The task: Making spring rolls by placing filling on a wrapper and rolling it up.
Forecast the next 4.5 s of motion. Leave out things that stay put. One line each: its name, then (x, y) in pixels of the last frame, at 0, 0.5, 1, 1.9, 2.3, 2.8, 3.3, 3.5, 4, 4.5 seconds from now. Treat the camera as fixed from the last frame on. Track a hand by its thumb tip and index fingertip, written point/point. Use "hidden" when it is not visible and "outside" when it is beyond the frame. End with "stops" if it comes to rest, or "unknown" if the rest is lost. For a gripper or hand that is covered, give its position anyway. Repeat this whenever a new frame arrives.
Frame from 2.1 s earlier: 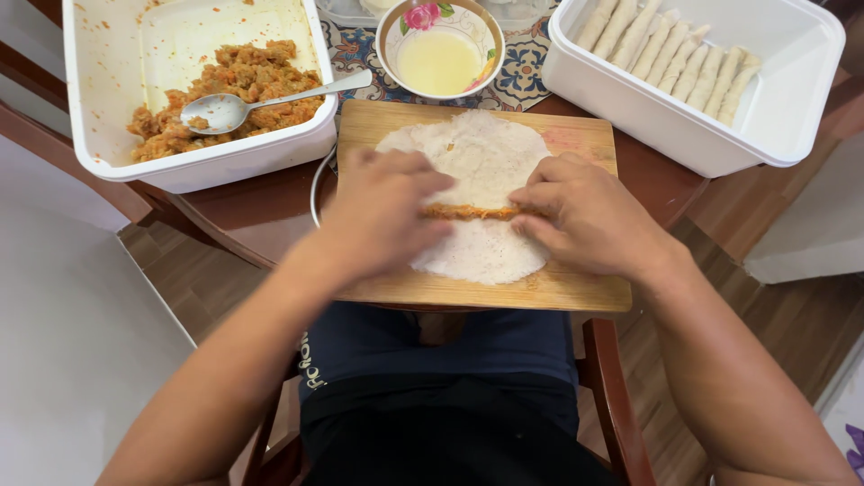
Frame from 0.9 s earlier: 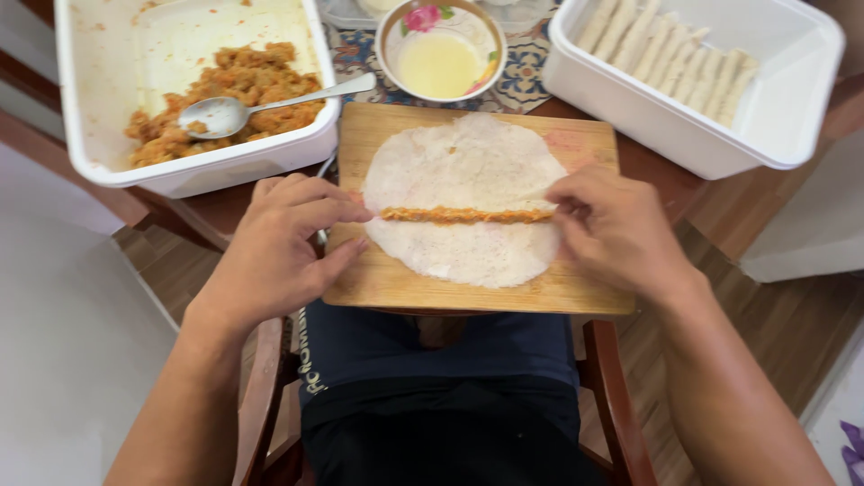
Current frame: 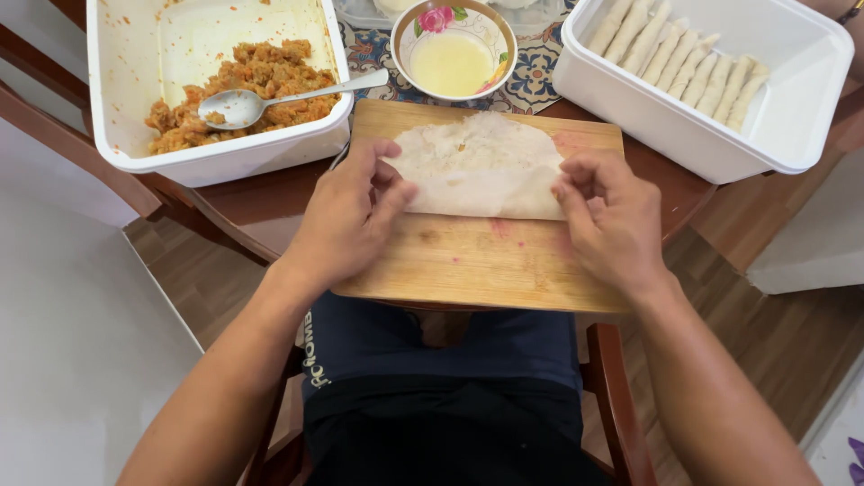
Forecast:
left hand: (404, 188)/(394, 160) (400, 202)/(416, 195) (459, 225)/(466, 211) (398, 194)/(375, 179) (389, 186)/(381, 176) (393, 202)/(391, 188) (409, 201)/(411, 192) (410, 200)/(412, 184) (411, 206)/(418, 182) (410, 201)/(411, 180)
right hand: (559, 189)/(564, 169) (556, 205)/(537, 197) (520, 230)/(502, 206) (554, 207)/(578, 202) (561, 193)/(582, 186) (565, 200)/(568, 186) (556, 204)/(557, 182) (576, 210)/(566, 184) (564, 182)/(580, 176) (563, 185)/(557, 174)

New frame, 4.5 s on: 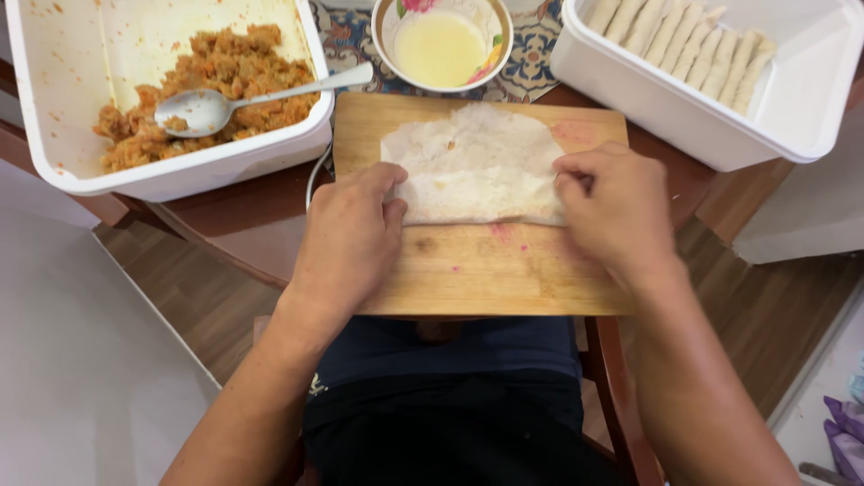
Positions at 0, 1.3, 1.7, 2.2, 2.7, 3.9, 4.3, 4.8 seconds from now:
left hand: (399, 202)/(398, 178) (396, 202)/(399, 187) (376, 233)/(392, 210) (380, 225)/(398, 195) (375, 219)/(392, 202) (381, 196)/(391, 179) (379, 183)/(388, 175) (376, 197)/(391, 172)
right hand: (564, 177)/(558, 164) (578, 207)/(556, 179) (566, 227)/(548, 202) (573, 211)/(548, 197) (567, 204)/(553, 192) (565, 189)/(541, 171) (570, 176)/(547, 171) (550, 194)/(542, 175)

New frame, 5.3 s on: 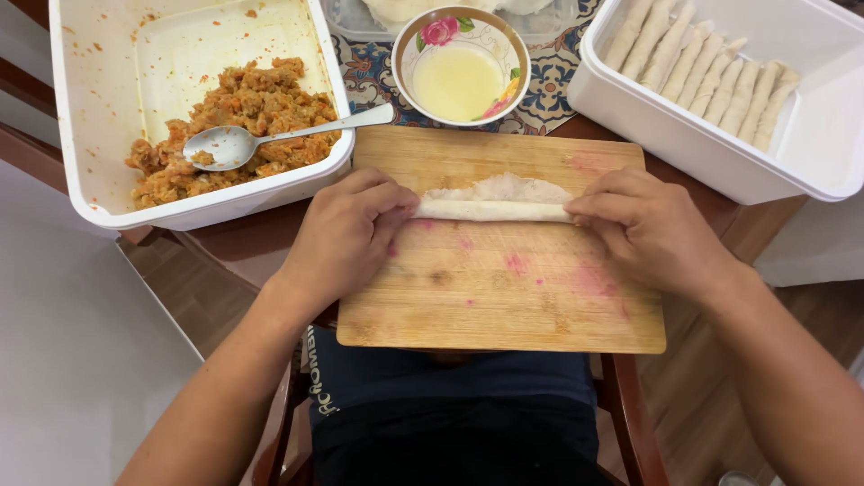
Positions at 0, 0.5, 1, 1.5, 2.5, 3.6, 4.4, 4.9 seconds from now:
spring roll wrapper with filling: (493, 207) (494, 209) (474, 207) (486, 204) (494, 208) (504, 201) stops
right hand: (583, 221)/(571, 209) (510, 100)/(464, 102) (475, 170)/(438, 186) (507, 108)/(459, 106) (522, 188)/(500, 185) (552, 167)/(520, 167) (596, 206)/(551, 186) (539, 84)/(513, 89)

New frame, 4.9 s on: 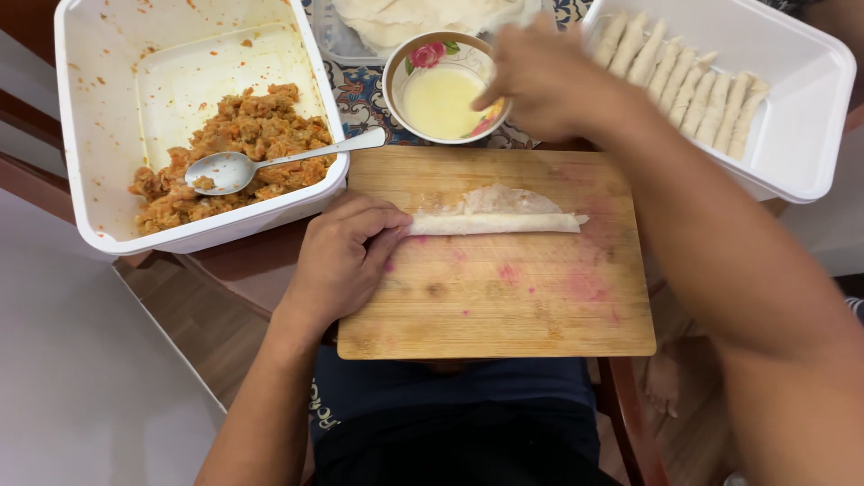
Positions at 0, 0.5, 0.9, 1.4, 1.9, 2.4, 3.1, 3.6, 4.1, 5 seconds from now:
spring roll wrapper with filling: (491, 220) (491, 218) (481, 217) (480, 208) (483, 200) (480, 191) (504, 186) (553, 190) (664, 81) (669, 82)
left hand: (404, 230)/(403, 221) (406, 233)/(404, 220) (409, 231)/(407, 211) (399, 218)/(410, 206) (400, 220)/(418, 194) (401, 208)/(417, 188) (477, 203)/(477, 189) (527, 212)/(548, 213) (536, 204)/(535, 191) (415, 253)/(425, 241)
right hand: (518, 104)/(495, 110) (592, 224)/(556, 218) (538, 238)/(534, 212) (544, 233)/(531, 211) (545, 213)/(541, 196) (543, 206)/(531, 187) (552, 186)/(529, 157) (581, 205)/(547, 155) (699, 49)/(689, 48) (668, 69)/(684, 67)

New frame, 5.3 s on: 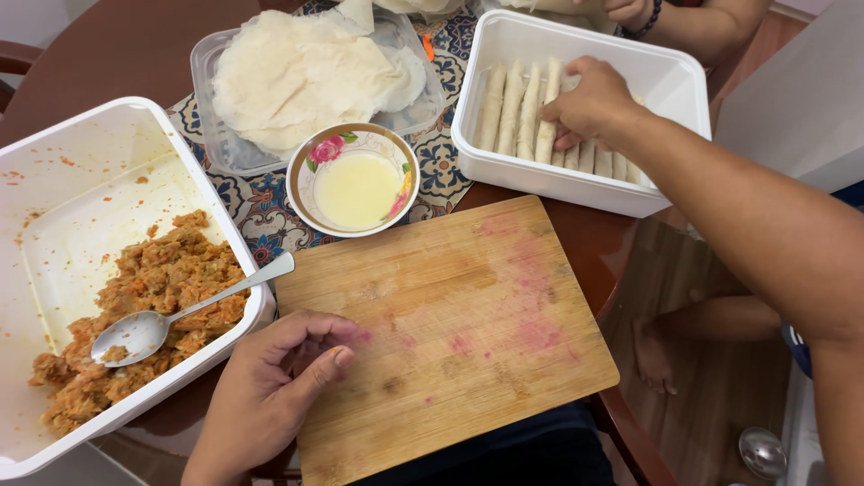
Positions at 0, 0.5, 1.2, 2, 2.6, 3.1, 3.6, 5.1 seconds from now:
torn thin white wrapper: hidden hidden (338, 33) (352, 121) (380, 288) outside outside outside
round thin white wrapper: (300, 78) (300, 78) (300, 78) (300, 78) (300, 78) (300, 78) (284, 74) outside
left hand: (344, 357)/(354, 335) (343, 362)/(351, 341) (283, 402)/(278, 378) (277, 410)/(273, 391) (311, 311)/(296, 218) (295, 397)/(292, 399) (284, 404)/(285, 394) (285, 404)/(284, 393)
right hand: (544, 109)/(569, 70) (559, 97)/(552, 73) (337, 102)/(321, 75) unknown

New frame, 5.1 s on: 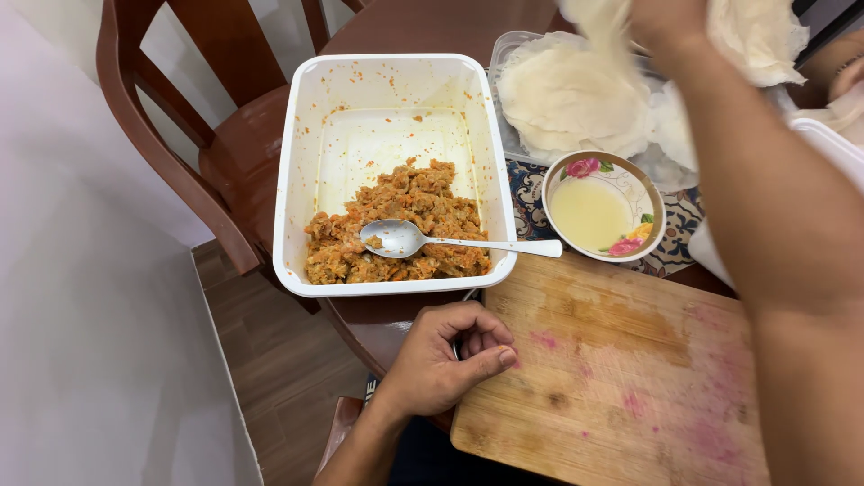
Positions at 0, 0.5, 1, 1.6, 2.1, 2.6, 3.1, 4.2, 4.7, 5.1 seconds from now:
round thin white wrapper: (605, 24) (772, 210) (621, 429) (613, 416) (624, 402) (603, 398) stops
metal spoon: (440, 242) (440, 242) (440, 242) (440, 242) (440, 242) (440, 242) (444, 204) (482, 253) (479, 130) (451, 242)
left hand: (509, 358)/(506, 348) (604, 362)/(559, 254) (560, 345)/(567, 310) (573, 449)/(525, 374) (613, 462)/(611, 357) (516, 400)/(503, 356) (404, 294)/(425, 308) (415, 290)/(432, 296) stops
right hand: (614, 40)/(624, 31) outside (667, 355)/(671, 319) (680, 418)/(701, 354) (650, 457)/(652, 387) (673, 379)/(668, 340) (478, 209)/(477, 200) (551, 246)/(525, 240) (534, 144)/(500, 138) (510, 246)/(469, 238)

